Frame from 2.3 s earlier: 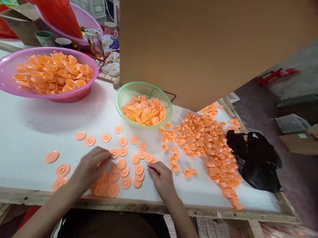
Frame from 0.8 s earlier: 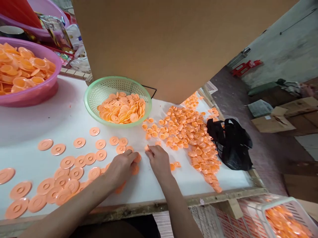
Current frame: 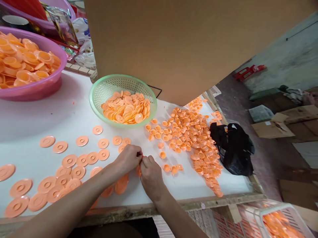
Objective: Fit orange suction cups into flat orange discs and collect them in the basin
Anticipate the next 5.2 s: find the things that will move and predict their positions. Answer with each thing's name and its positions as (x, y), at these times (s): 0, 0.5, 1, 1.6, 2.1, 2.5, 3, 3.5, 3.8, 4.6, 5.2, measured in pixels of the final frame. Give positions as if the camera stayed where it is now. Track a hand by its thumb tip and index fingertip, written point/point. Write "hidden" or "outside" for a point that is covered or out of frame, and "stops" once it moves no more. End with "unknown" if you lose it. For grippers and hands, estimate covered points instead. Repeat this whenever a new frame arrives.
flat orange disc: (132, 152) (132, 152) (132, 152) (132, 152) (132, 152) (132, 152) (138, 157) (135, 156) (136, 158) (138, 157) hidden
orange suction cup: (141, 156) (141, 158) (140, 156) (140, 156) (140, 156) (146, 175) (147, 180) stops
orange suction cup: hidden hidden (148, 171) (145, 169) (149, 196) stops
orange suction cup: hidden hidden hidden hidden hidden (155, 165) (141, 168) (136, 170) (139, 158) (139, 158) (142, 161)
left hand: (139, 156)/(142, 159) (137, 155)/(139, 158) (137, 172)/(138, 175) (142, 167)/(141, 173) (140, 167)/(142, 169) (136, 170)/(143, 164) (135, 159)/(137, 157) (132, 158)/(135, 157) (133, 158)/(135, 159) (136, 156)/(137, 159) (119, 171)/(125, 172)
right hand: (144, 163)/(138, 166) (155, 160)/(151, 156) (149, 174)/(144, 178) (146, 174)/(140, 179) (159, 176)/(153, 169) (158, 163)/(155, 164) (152, 164)/(149, 164) (136, 171)/(138, 172) (142, 156)/(141, 158) (143, 154)/(141, 157) (145, 164)/(140, 157)

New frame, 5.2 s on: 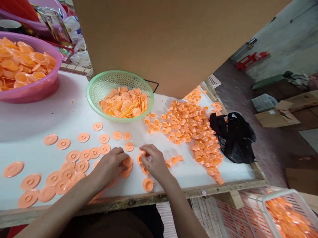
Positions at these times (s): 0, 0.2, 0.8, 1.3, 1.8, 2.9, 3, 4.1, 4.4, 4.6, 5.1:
flat orange disc: (129, 147) (129, 147) (146, 151) (147, 154) (146, 155) hidden hidden hidden hidden hidden hidden
orange suction cup: (142, 153) (133, 180) stops
orange suction cup: hidden hidden (153, 150) (153, 149) (149, 153) (148, 166) stops
orange suction cup: hidden hidden hidden hidden hidden (165, 160) (158, 152) (144, 150) (156, 168) stops
orange suction cup: hidden hidden hidden hidden hidden hidden hidden (176, 161) (176, 161) (171, 160) (152, 149)
left hand: (121, 164)/(127, 165) (122, 161)/(127, 159) (137, 157)/(142, 152) (136, 159)/(139, 155) (144, 151)/(148, 154) (139, 159)/(143, 158) (140, 154)/(142, 155) (142, 149)/(144, 152) (127, 163)/(131, 164) (125, 165)/(125, 169) (138, 151)/(140, 154)
right hand: (146, 157)/(141, 150) (149, 162)/(141, 159) (153, 150)/(154, 152) (154, 149)/(154, 151) (151, 154)/(152, 156) (169, 158)/(164, 156) (161, 152)/(158, 151) (148, 150)/(144, 151) (180, 163)/(174, 155) (175, 158)/(170, 156) (157, 147)/(153, 148)

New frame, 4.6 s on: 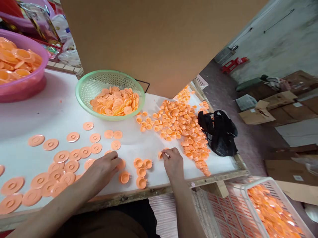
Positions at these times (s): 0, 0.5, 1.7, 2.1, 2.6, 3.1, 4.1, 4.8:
orange suction cup: (161, 155) (143, 146) (135, 143) (137, 141) (135, 146) (135, 146) hidden hidden
flat orange disc: (116, 145) (116, 145) hidden hidden hidden (115, 149) (130, 145) hidden
left hand: (116, 163)/(117, 167) (130, 148)/(131, 151) (131, 144)/(134, 144) (133, 143)/(133, 146) (126, 137)/(131, 140) (118, 150)/(121, 150) (126, 145)/(127, 147) (114, 137)/(118, 135)
right hand: (165, 153)/(161, 152) (148, 144)/(144, 145) (140, 144)/(138, 145) (139, 143)/(137, 145) (140, 142)/(137, 142) (154, 142)/(152, 141) (132, 146)/(132, 147) (142, 128)/(144, 129)

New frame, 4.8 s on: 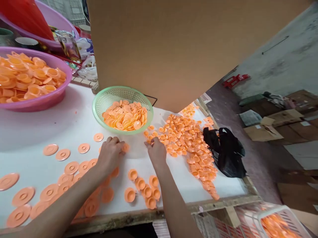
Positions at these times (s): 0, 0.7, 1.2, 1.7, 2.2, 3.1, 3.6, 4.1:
flat orange disc: (117, 146) (117, 146) (117, 146) (127, 151) (129, 153) (129, 149) hidden hidden
flat orange disc: (125, 147) (133, 153) (136, 161) hidden hidden hidden hidden hidden
orange suction cup: (148, 141) (136, 154) (137, 162) (143, 171) (143, 171) hidden hidden hidden
orange suction cup: hidden hidden hidden (134, 144) (129, 150) (131, 148) (128, 167) (128, 167)
left hand: (123, 150)/(126, 148) (132, 156)/(134, 156) (134, 161)/(135, 165) (124, 152)/(127, 150) (129, 152)/(132, 155) (128, 149)/(130, 151) (113, 165)/(117, 166) (124, 154)/(127, 155)
right hand: (149, 142)/(151, 142) (138, 155)/(138, 157) (141, 153)/(139, 157) (140, 143)/(138, 144) (133, 151)/(133, 151) (132, 151)/(131, 153) (152, 137)/(149, 136) (133, 153)/(132, 153)

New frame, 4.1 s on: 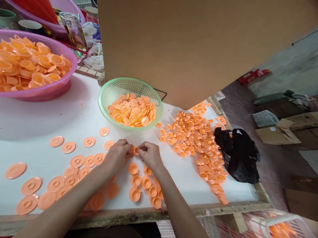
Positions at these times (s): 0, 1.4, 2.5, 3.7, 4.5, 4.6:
flat orange disc: (104, 132) (104, 132) (104, 132) (132, 150) (137, 152) (145, 161)
flat orange disc: (109, 145) (124, 147) (141, 154) hidden hidden hidden
left hand: (130, 151)/(133, 153) (123, 149)/(127, 147) (138, 154)/(140, 157) (133, 151)/(136, 148) (135, 153)/(136, 156) (138, 158)/(142, 160)
right hand: (140, 151)/(138, 151) (159, 140)/(158, 139) (145, 155)/(145, 158) (139, 148)/(139, 149) (141, 154)/(139, 157) (148, 154)/(147, 158)

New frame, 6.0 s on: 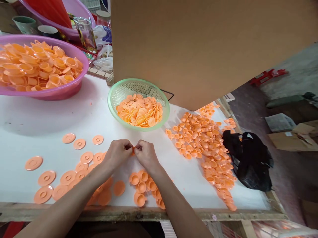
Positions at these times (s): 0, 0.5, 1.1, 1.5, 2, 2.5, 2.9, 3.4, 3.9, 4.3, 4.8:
flat orange disc: (98, 139) (98, 139) (98, 139) (98, 139) (98, 139) (120, 144) (135, 148) (137, 148) (135, 146) (135, 147) hidden
orange suction cup: (133, 150) (137, 156) (144, 166) hidden hidden hidden hidden hidden hidden hidden hidden
orange suction cup: hidden hidden (159, 134) (135, 144) (133, 142) (159, 168) (159, 168) (159, 168) hidden hidden hidden
orange suction cup: hidden hidden hidden hidden hidden (172, 137) (161, 139) (151, 143) (137, 146) (136, 147) hidden
left hand: (130, 149)/(132, 151) (127, 145)/(128, 146) (131, 148)/(132, 143) (131, 147)/(134, 144) (129, 143)/(129, 146) unknown
right hand: (137, 150)/(135, 151) (141, 154)/(139, 157) (161, 133)/(159, 133) (137, 143)/(136, 145) (136, 142)/(134, 143) (173, 139)/(170, 137) (159, 140)/(159, 137) (151, 142)/(149, 142) (140, 146)/(138, 148) (139, 146)/(138, 148) (177, 144)/(174, 143)

